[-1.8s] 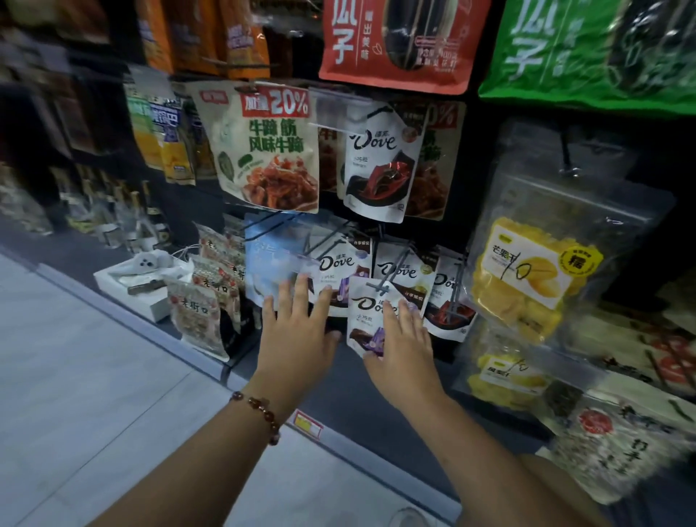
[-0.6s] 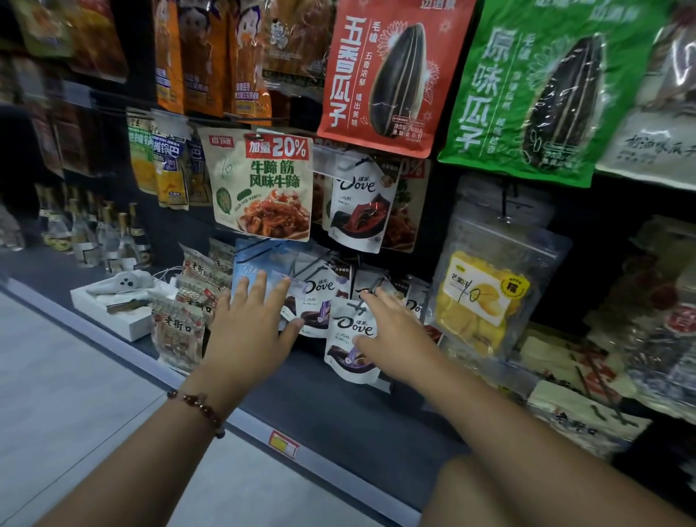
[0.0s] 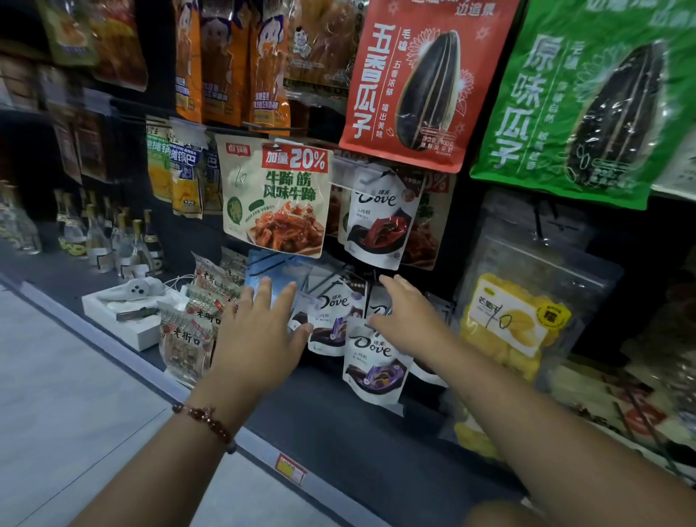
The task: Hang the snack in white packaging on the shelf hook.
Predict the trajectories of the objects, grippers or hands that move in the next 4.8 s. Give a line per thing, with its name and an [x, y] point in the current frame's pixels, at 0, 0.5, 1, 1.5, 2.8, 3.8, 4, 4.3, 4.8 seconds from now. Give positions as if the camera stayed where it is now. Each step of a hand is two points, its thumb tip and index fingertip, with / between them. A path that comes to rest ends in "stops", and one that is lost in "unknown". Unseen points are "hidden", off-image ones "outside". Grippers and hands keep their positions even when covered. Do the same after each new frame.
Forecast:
white Dove pouch with dark red chocolate picture: [382, 216] [381, 215] [380, 219] [363, 228] [284, 388] [307, 344] [307, 348] [307, 338] [310, 336]
left hand: [308, 319]/[290, 276] [321, 316]/[307, 279] [323, 325]/[309, 289] [297, 331]/[288, 296] [270, 353]/[275, 355] [293, 309]/[296, 311] [294, 313]/[294, 320] [295, 307]/[296, 308] [292, 306]/[302, 302]
right hand: [369, 314]/[382, 272] [392, 240]/[400, 247] [389, 235]/[390, 240] [378, 231]/[382, 242] [312, 353]/[307, 348] [327, 319]/[324, 325] [326, 320]/[321, 324] [326, 311]/[323, 319] [332, 307]/[329, 313]

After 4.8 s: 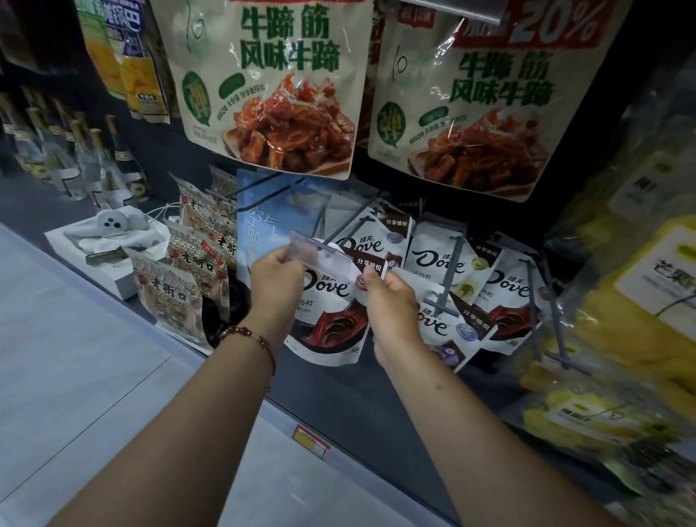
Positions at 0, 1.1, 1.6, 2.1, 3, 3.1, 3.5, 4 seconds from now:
cream beef tendon snack pouch with red 20% banner: [269, 60] [269, 60] [269, 60] [265, 60] [159, 135] [154, 138] [125, 124] [57, 161]
white Dove pouch with pale green picture: hidden hidden hidden hidden outside outside [291, 33] [262, 37]
left hand: [302, 260]/[317, 255] [267, 338]/[234, 269] [231, 183]/[172, 52] [258, 117]/[229, 24] outside outside outside outside
right hand: [364, 264]/[357, 270] [325, 383]/[357, 304] [313, 220]/[352, 106] [330, 97]/[386, 83] outside/[225, 17] outside outside outside

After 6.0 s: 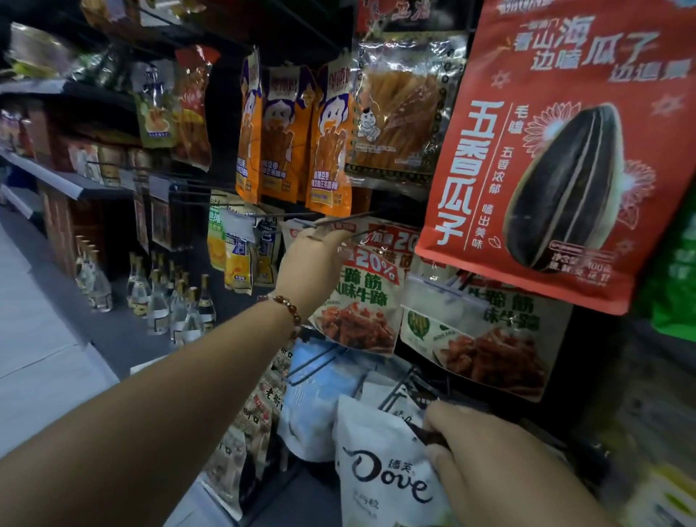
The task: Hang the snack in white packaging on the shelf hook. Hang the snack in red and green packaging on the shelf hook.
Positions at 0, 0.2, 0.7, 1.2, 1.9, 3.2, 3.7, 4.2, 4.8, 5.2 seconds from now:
cream beef tendon snack pouch with red 20% banner: [348, 291] [341, 298] [333, 282] stops
white Dove pouch with pale green picture: [394, 478] [401, 502] outside outside outside outside stops
left hand: [342, 247]/[346, 227] [339, 293]/[339, 243] outside outside outside outside outside [288, 476]/[279, 391] outside unknown
right hand: [414, 428]/[417, 430] [419, 445]/[427, 451] outside outside outside outside outside [350, 495]/[354, 406] unknown

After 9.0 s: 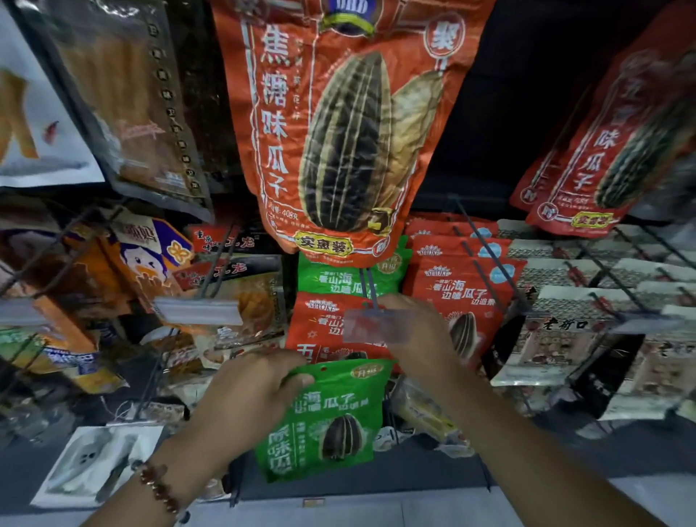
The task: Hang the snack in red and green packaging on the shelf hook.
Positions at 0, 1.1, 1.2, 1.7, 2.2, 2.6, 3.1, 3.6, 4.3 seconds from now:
green sunflower seed bag: [326, 417] [352, 384] [358, 376] [358, 351] [364, 334] [345, 336] stops
red sunflower seed bag: [343, 339] [490, 400] [490, 400] [464, 423] [445, 425] [431, 429] [448, 425] [498, 366] [470, 348]
left hand: [315, 372]/[306, 377] [346, 328]/[329, 342] [343, 324]/[336, 333] [351, 295]/[344, 308] [331, 301]/[337, 274] [331, 394]/[340, 352] [451, 382]/[434, 385] [506, 318]/[491, 327] [469, 296]/[463, 305]
right hand: [374, 317]/[376, 321] [533, 358]/[532, 370] [538, 361]/[537, 370] [518, 388]/[510, 388] [485, 399]/[480, 395] [459, 402]/[455, 392] [487, 390]/[484, 387] [556, 322]/[548, 326] [510, 292]/[508, 297]

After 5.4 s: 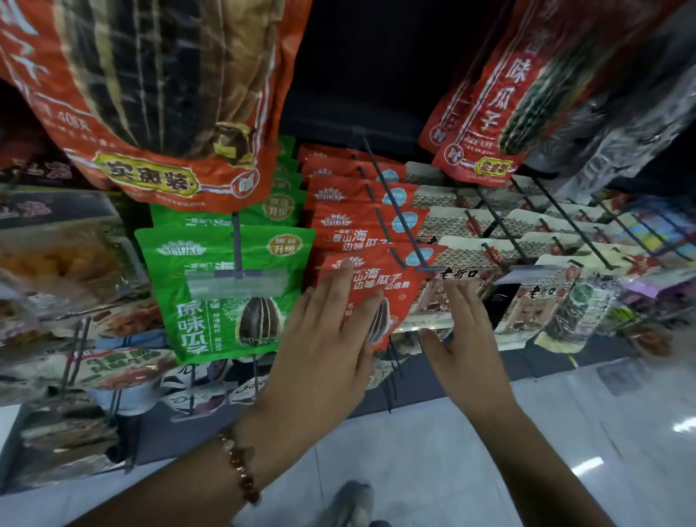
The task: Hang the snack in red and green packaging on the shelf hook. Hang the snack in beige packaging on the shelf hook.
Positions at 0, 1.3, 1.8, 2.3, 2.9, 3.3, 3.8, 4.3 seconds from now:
beige Laojiekou snack bag: [538, 299] [538, 299] [531, 303] [538, 311] [515, 353] [466, 359] [444, 371] [440, 365]
beige Laojiekou snack bag: [457, 280] [457, 280] [457, 280] [457, 280] [457, 280] [457, 280] [454, 284] [507, 325]
left hand: [366, 339]/[368, 291] [556, 304]/[554, 263] [568, 272]/[557, 260] [570, 279]/[567, 284] [528, 328]/[524, 342] [486, 336]/[479, 340] [456, 350]/[447, 353] [459, 327]/[446, 336]
right hand: [423, 326]/[445, 277] [585, 290]/[588, 261] [578, 271]/[582, 250] [595, 275]/[596, 282] [553, 315]/[566, 317] [538, 275]/[531, 243] [494, 272]/[490, 263] [539, 303]/[536, 305]

